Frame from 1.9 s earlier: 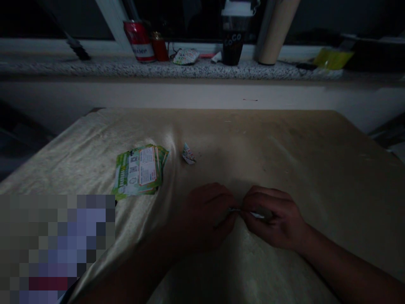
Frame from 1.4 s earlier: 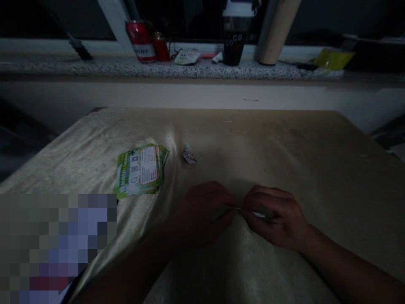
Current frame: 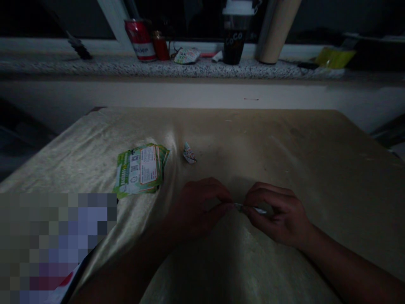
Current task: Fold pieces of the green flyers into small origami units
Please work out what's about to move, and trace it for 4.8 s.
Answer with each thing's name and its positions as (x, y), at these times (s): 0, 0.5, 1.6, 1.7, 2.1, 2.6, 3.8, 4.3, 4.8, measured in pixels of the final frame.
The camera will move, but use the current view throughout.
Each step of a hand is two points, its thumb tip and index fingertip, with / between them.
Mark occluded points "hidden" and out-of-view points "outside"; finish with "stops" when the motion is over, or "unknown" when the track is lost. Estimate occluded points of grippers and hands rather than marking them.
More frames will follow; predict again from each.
small folded flyer piece: (246, 208) (243, 201) (239, 204) (236, 203) (238, 205) (240, 208) (239, 201) (243, 203) (248, 205)

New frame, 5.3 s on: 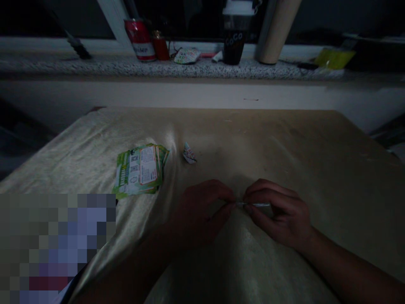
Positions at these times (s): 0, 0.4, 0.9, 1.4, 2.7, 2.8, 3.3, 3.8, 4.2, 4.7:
small folded flyer piece: (249, 204) (249, 204) (249, 202) (248, 203) (243, 198) (243, 198) (242, 199) (241, 199) (248, 205) (250, 221)
left hand: (233, 205)/(237, 208) (232, 204)/(235, 205) (234, 205)/(238, 206) (240, 210)/(242, 209) (234, 204)/(236, 197) (233, 204)/(235, 197) (232, 203)/(233, 196) (236, 210)/(238, 195) (234, 202)/(236, 194) (245, 218)/(247, 210)
right hand: (249, 207)/(245, 208) (249, 206)/(246, 207) (248, 205)/(248, 207) (247, 205)/(245, 207) (246, 203)/(241, 199) (246, 204)/(242, 199) (245, 204)/(240, 199) (246, 206)/(241, 198) (247, 205)/(244, 201) (245, 217)/(244, 217)

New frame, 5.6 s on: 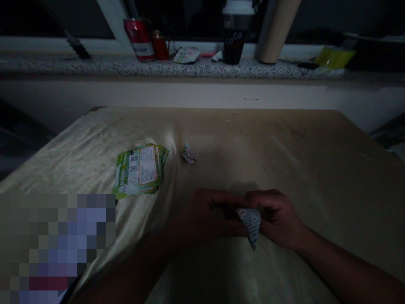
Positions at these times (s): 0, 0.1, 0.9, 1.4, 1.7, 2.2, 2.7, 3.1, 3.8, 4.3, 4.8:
small folded flyer piece: (251, 223) (250, 224) (246, 228) (244, 228) (244, 231) (243, 232) (241, 234) (240, 235) (239, 236) (232, 208) (232, 199)
left hand: (252, 238)/(249, 209) (253, 244)/(250, 209) (252, 265)/(253, 215) (256, 270)/(256, 216) (257, 267)/(259, 223) (262, 269)/(262, 226) (263, 267)/(263, 229) (264, 271)/(261, 234) (260, 265)/(255, 243) (257, 238)/(250, 202) (247, 216)/(241, 183)
right hand: (244, 219)/(252, 225) (244, 219)/(251, 226) (241, 225)/(242, 211) (241, 228)/(235, 203) (244, 227)/(235, 201) (243, 230)/(234, 204) (242, 233)/(232, 210) (240, 234)/(229, 212) (246, 234)/(230, 215) (247, 210)/(248, 193) (242, 215)/(239, 212)

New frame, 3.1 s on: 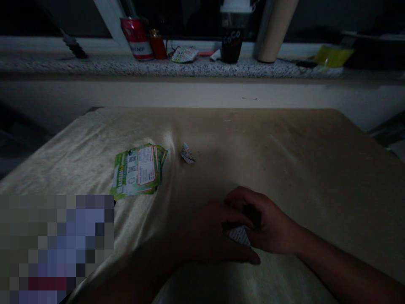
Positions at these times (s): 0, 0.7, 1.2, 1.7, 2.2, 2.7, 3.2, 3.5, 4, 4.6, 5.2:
small folded flyer piece: (239, 235) (238, 236) (231, 208) (231, 199) (242, 209) (245, 212) (245, 212) (246, 211) (252, 205) (247, 208) (247, 211)
left hand: (263, 271)/(260, 234) (260, 265)/(254, 243) (255, 238)/(249, 202) (246, 216)/(240, 183) (241, 211)/(242, 217) (243, 217)/(245, 224) (246, 220)/(250, 222) (245, 218)/(250, 224) (236, 209)/(234, 220) (248, 211)/(249, 214) (243, 210)/(250, 211)
right hand: (239, 234)/(228, 211) (245, 234)/(229, 215) (246, 210)/(247, 192) (241, 215)/(238, 212) (248, 212)/(246, 212) (252, 219)/(252, 224) (252, 218)/(251, 224) (251, 215)/(250, 224) (256, 207)/(257, 217) (250, 213)/(253, 220) (248, 215)/(251, 222)

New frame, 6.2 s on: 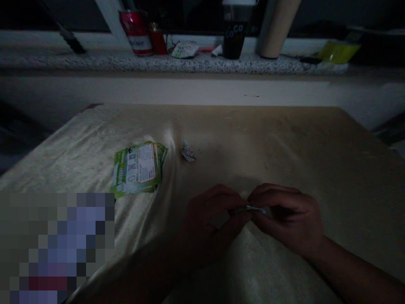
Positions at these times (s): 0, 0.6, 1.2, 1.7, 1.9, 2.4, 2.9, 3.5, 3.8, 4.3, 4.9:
small folded flyer piece: (251, 209) (244, 207) (246, 209) (248, 215) (245, 214) (244, 215) (241, 211) (243, 214) (232, 198) (240, 206) (247, 198)
left hand: (248, 214)/(252, 212) (237, 201)/(237, 206) (243, 206)/(243, 214) (247, 210)/(246, 219) (244, 207)/(242, 217) (244, 204)/(243, 210) (241, 198)/(236, 207) (244, 198)/(237, 207) (231, 188)/(225, 196) (234, 198)/(230, 213) (244, 209)/(247, 226)
right hand: (248, 213)/(251, 214) (248, 214)/(248, 213) (246, 215)/(249, 216) (252, 221)/(259, 224) (250, 215)/(254, 221) (248, 212)/(258, 232) (246, 207)/(253, 229) (248, 210)/(253, 230) (249, 203)/(246, 196) (242, 210)/(238, 205) (243, 207)/(246, 221)

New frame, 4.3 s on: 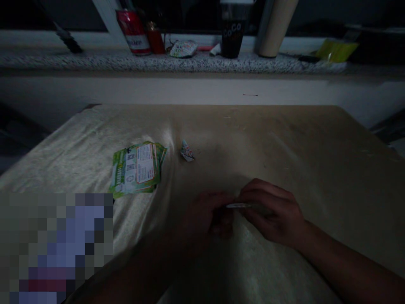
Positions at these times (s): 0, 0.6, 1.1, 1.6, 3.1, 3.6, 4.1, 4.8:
small folded flyer piece: (239, 205) (246, 198) (250, 217) (244, 222) (246, 222) (246, 224) (247, 221) (243, 228)
left hand: (233, 198)/(229, 213) (243, 208)/(246, 225) (245, 218)/(244, 238) (242, 212)/(236, 235) (251, 230)/(262, 249) unknown
right hand: (241, 209)/(237, 205) (241, 206)/(245, 220) (244, 223)/(253, 239) (240, 231)/(254, 246) (252, 227)/(251, 245) (250, 227)/(252, 245) (247, 228)/(253, 244) (241, 235)/(259, 242)

